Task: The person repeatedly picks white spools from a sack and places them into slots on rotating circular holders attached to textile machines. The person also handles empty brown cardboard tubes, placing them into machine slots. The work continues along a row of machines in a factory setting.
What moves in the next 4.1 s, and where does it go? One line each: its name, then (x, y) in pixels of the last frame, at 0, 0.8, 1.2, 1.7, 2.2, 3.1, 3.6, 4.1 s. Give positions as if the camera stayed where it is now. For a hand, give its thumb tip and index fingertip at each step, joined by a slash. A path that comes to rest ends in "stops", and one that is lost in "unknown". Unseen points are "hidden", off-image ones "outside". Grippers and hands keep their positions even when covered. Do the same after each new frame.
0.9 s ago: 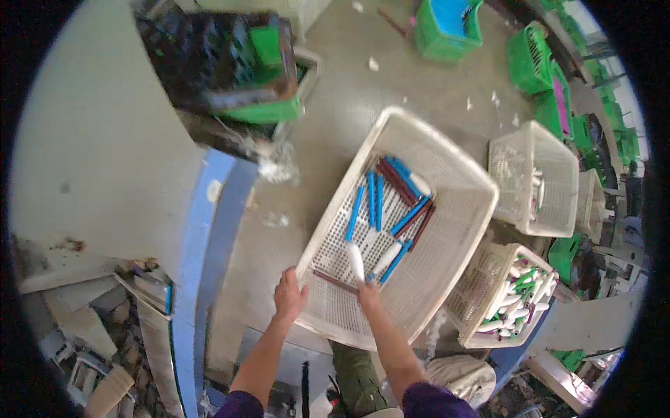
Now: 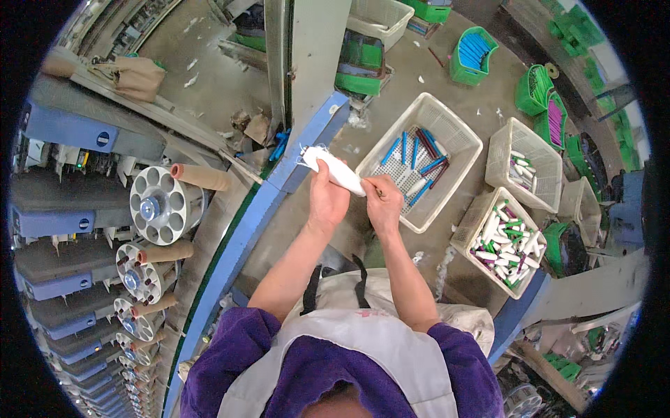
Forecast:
large white yarn spool on maroon tube: (335, 171) (353, 157) (364, 149) (339, 84) (403, 80) (392, 14) (407, 57) (410, 298)
left hand: (318, 161)/(328, 154) (369, 163)/(348, 150) (352, 139)/(350, 138) (318, 75)/(330, 73) (401, 72)/(404, 78) (381, 7)/(395, 13) (406, 47)/(408, 51) (359, 122)/(356, 123)
right hand: (365, 183)/(367, 174) (375, 170)/(378, 169) (402, 134)/(402, 134) (479, 125)/(477, 129) (450, 108)/(446, 112) (469, 184)/(464, 183) (423, 102)/(422, 100) (403, 292)/(393, 295)

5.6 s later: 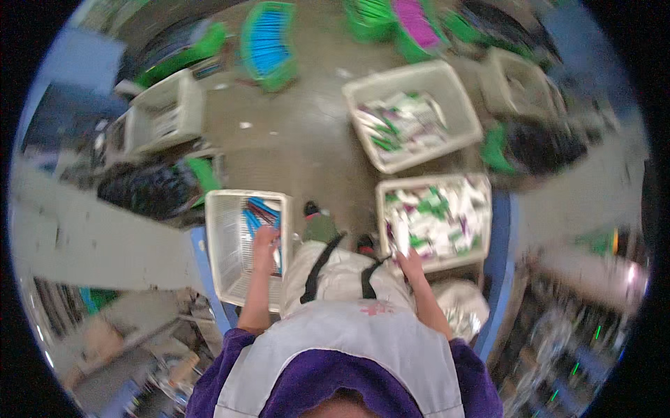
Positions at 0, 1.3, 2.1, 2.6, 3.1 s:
large white yarn spool on maroon tube: (402, 236) (217, 152) (179, 131) (178, 126) (173, 102)
slim white yarn spool: (178, 109) (178, 109) (181, 106) (181, 111) (151, 105)
left hand: (269, 232)/(271, 229) (215, 133)/(220, 139) (178, 125)/(178, 133) (180, 125)/(177, 130) (174, 112)/(166, 122)
right hand: (396, 254)/(402, 254) (201, 80)/(199, 82) (183, 110)/(179, 105) (175, 126)/(172, 123) (160, 102)/(160, 103)

